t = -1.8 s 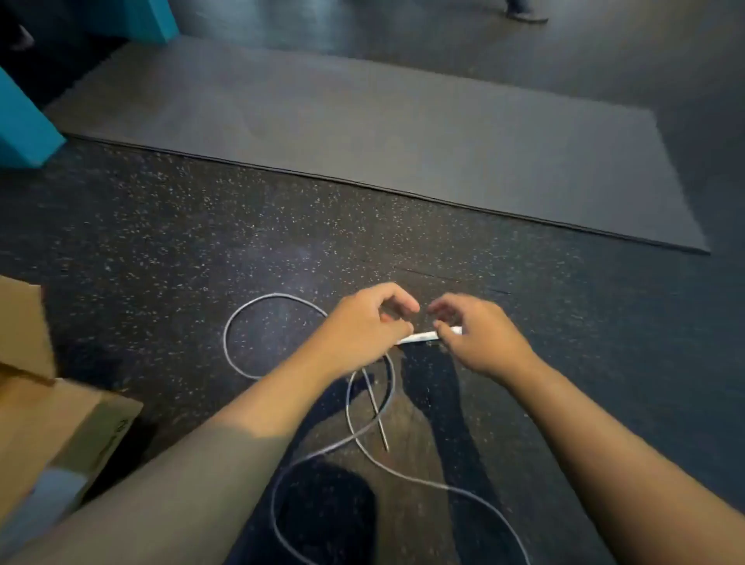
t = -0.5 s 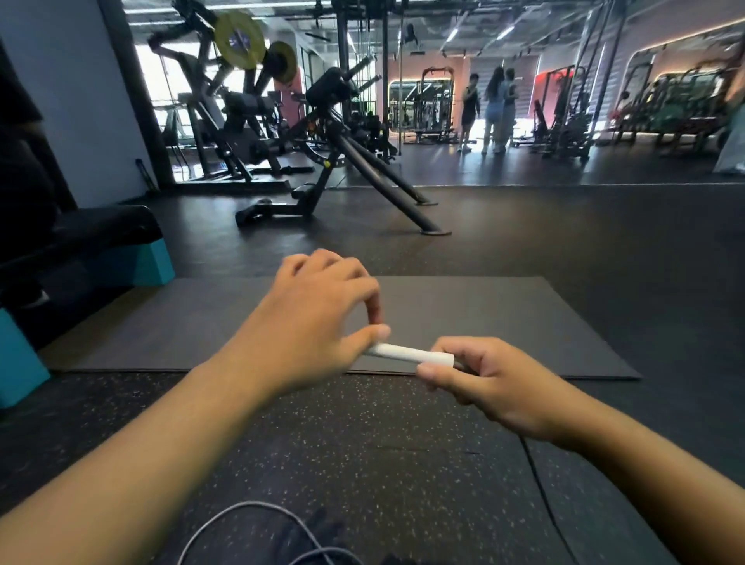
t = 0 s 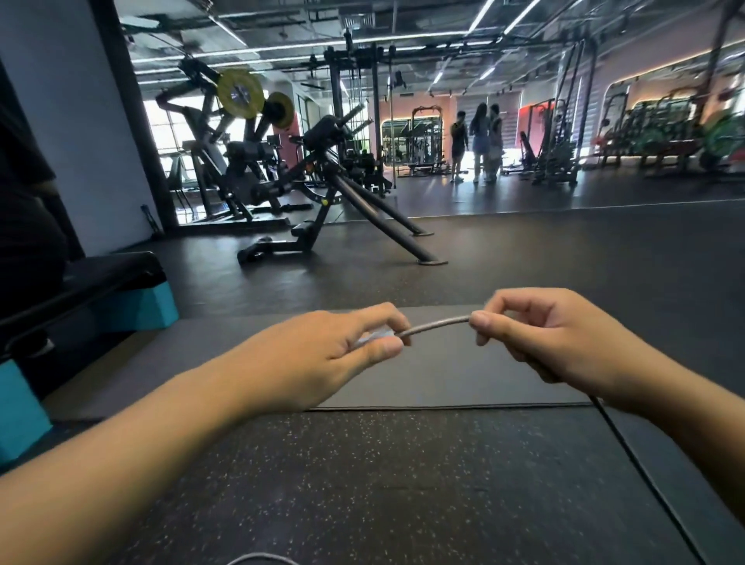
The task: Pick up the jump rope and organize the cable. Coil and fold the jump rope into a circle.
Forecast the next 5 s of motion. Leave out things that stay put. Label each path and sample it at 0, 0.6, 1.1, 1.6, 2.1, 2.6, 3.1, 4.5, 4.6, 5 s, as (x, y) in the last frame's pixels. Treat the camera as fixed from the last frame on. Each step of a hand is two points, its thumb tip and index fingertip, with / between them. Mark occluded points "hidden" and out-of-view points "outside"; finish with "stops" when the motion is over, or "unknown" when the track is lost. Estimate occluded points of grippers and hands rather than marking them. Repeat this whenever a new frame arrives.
grey jump rope with white handle: (428, 326) (386, 291) (412, 307) (400, 344) (402, 330) (380, 305) (378, 214) (438, 284) (442, 291) (435, 310)
left hand: (396, 340)/(407, 333) (292, 254)/(314, 250) (442, 235)/(436, 211) (440, 266)/(403, 270) (441, 317)/(409, 326) (357, 318)/(307, 325) (360, 196)/(410, 226) (457, 208)/(424, 230) (444, 232)/(413, 240) (441, 336)/(410, 322)
right hand: (479, 320)/(487, 349) (403, 344)/(402, 315) (428, 284)/(414, 281) (408, 317)/(412, 332) (402, 345)/(420, 359) (536, 262)/(587, 281) (433, 238)/(412, 243) (438, 305)/(453, 331) (439, 309)/(448, 339) (442, 323)/(458, 333)

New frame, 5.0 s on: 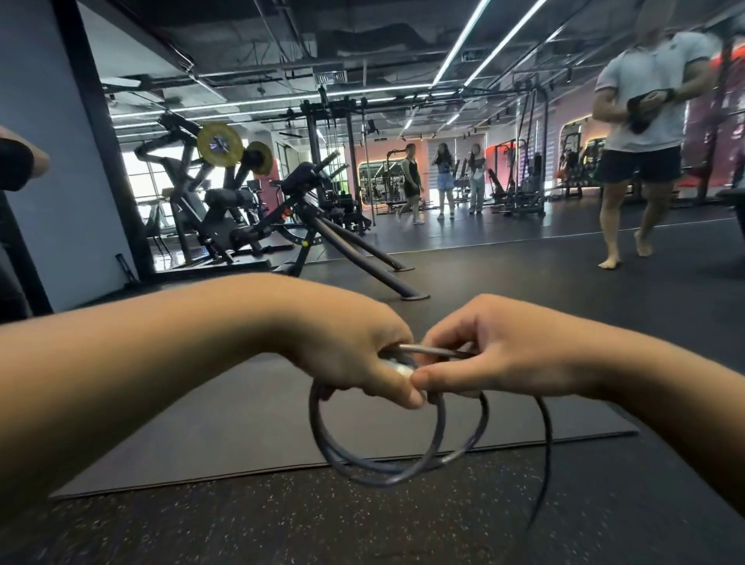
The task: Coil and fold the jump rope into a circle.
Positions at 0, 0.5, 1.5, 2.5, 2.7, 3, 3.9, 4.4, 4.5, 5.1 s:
grey jump rope with white handle: (407, 370) (383, 320) (424, 312) (446, 379) (449, 381) (455, 379) (388, 314) (420, 256) (425, 260) (408, 287)
left hand: (416, 400)/(384, 383) (364, 291)/(352, 332) (402, 322)/(383, 302) (440, 368)/(441, 355) (428, 382)/(430, 375) (457, 369)/(453, 360) (373, 296)/(357, 333) (388, 270)/(448, 297) (399, 275)/(456, 297) (386, 296)/(419, 300)
right hand: (414, 387)/(433, 395) (493, 275)/(490, 304) (450, 278)/(432, 301) (451, 364)/(475, 375) (458, 382)/(488, 394) (458, 372)/(487, 377) (503, 298)/(476, 326) (423, 310)/(411, 303) (431, 314)/(414, 307) (439, 283)/(437, 310)

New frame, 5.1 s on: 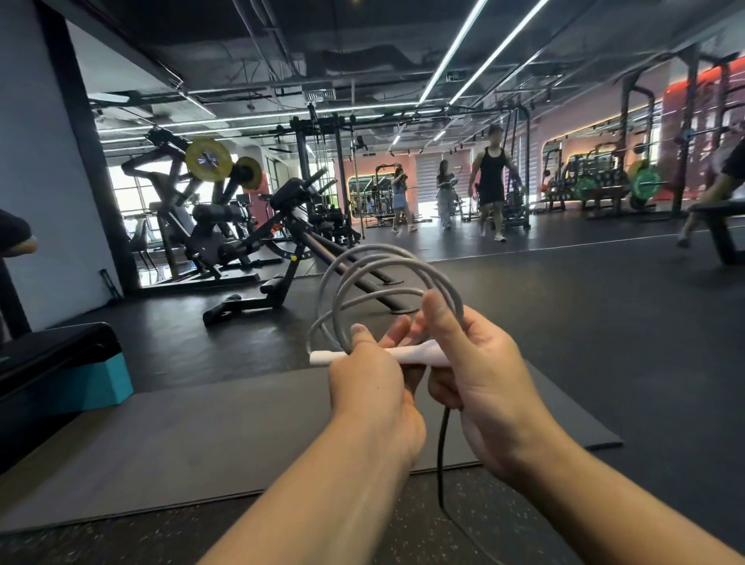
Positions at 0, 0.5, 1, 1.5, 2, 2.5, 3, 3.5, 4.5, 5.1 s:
grey jump rope with white handle: (387, 309) (430, 334) (455, 411) (453, 434) (440, 422) (326, 406) (354, 278) (392, 273) (401, 309) (402, 310)
left hand: (367, 316)/(399, 321) (417, 350)/(369, 369) (420, 358)/(431, 342) (473, 416)/(480, 385) (459, 396)/(449, 396) (338, 398)/(318, 407) (326, 262)/(348, 293) (379, 288)/(431, 292) (414, 320)/(416, 315) (363, 315)/(368, 311)
right hand: (414, 306)/(414, 331) (439, 299)/(436, 355) (435, 384)/(463, 383) (456, 422)/(465, 416) (429, 405)/(451, 381) (536, 312)/(601, 315) (456, 300)/(429, 320) (380, 308)/(386, 294) (417, 323)/(424, 345) (424, 297)/(433, 310)

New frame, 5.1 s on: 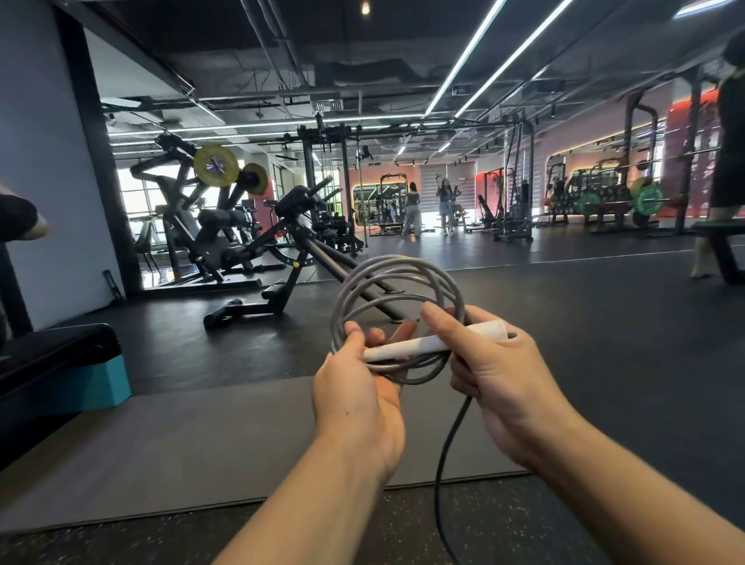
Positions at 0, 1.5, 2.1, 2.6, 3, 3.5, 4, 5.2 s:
grey jump rope with white handle: (402, 324) (434, 436) (406, 463) (327, 344) (370, 267) (391, 297) (396, 328) (436, 385)
left hand: (362, 327)/(368, 323) (407, 376)/(413, 372) (400, 424)/(373, 411) (302, 332)/(286, 350) (372, 290)/(394, 297) (401, 324)/(445, 323) (404, 327)/(350, 245) (429, 375)/(412, 355)
right hand: (423, 312)/(432, 324) (421, 418)/(433, 431) (442, 375)/(510, 398) (523, 299)/(550, 340) (376, 354)/(376, 326) (409, 328)/(406, 329) (421, 322)/(418, 342) (435, 348)/(468, 380)

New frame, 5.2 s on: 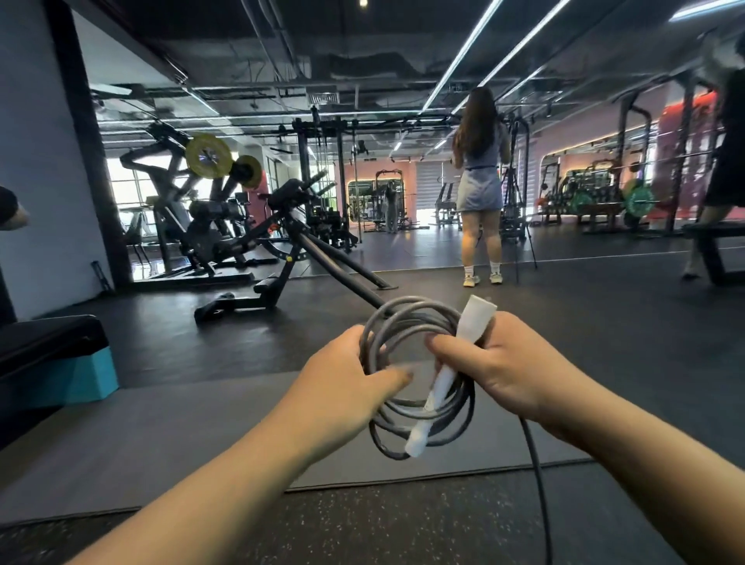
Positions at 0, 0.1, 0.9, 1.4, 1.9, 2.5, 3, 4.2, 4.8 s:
grey jump rope with white handle: (425, 379) (424, 392) (383, 446) (310, 396) (393, 288) (390, 327) (397, 408) (407, 257) (416, 321)
left hand: (418, 368)/(402, 348) (403, 373)/(383, 295) (356, 380)/(361, 382) (264, 364)/(268, 369) (399, 329)/(416, 315) (423, 367)/(319, 329) (419, 375)/(405, 369) (374, 277)/(417, 285) (397, 322)/(332, 208)
right hand: (425, 341)/(458, 373) (417, 361)/(452, 385) (439, 387)/(491, 394) (531, 303)/(587, 339) (383, 327)/(380, 326) (413, 308)/(417, 356) (400, 355)/(420, 370) (382, 324)/(382, 301) (430, 315)/(434, 355)

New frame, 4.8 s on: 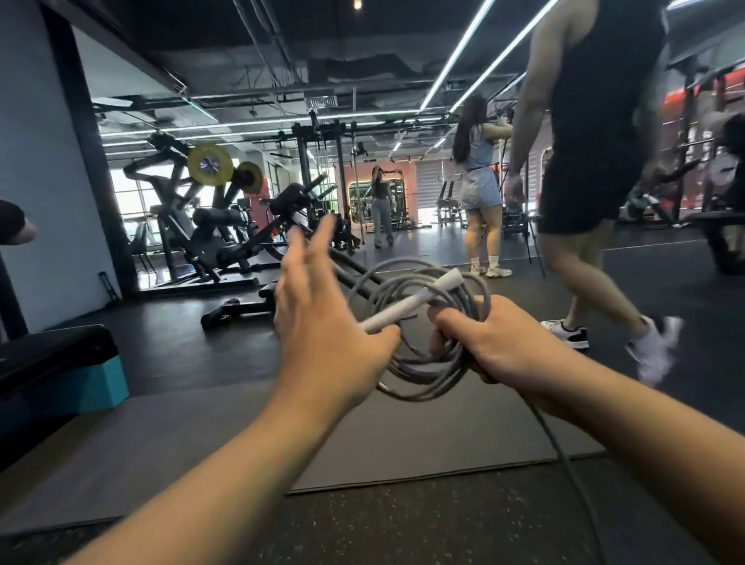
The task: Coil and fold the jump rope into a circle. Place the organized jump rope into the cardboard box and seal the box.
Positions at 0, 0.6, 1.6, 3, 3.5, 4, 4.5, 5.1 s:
grey jump rope with white handle: (419, 320) (392, 422) (376, 264) (382, 405) (411, 348) (371, 306) (318, 321) hidden
left hand: (401, 321)/(333, 212) (435, 394)/(401, 390) (331, 255)/(359, 280) (381, 365)/(380, 363) (379, 318)/(382, 340) (350, 325)/(347, 332) (299, 368)/(286, 341) unknown
right hand: (433, 314)/(438, 353) (425, 385)/(433, 384) (374, 356)/(363, 330) (398, 352)/(410, 362) (440, 291)/(424, 303) (369, 314)/(381, 301) (329, 329)/(326, 343) unknown

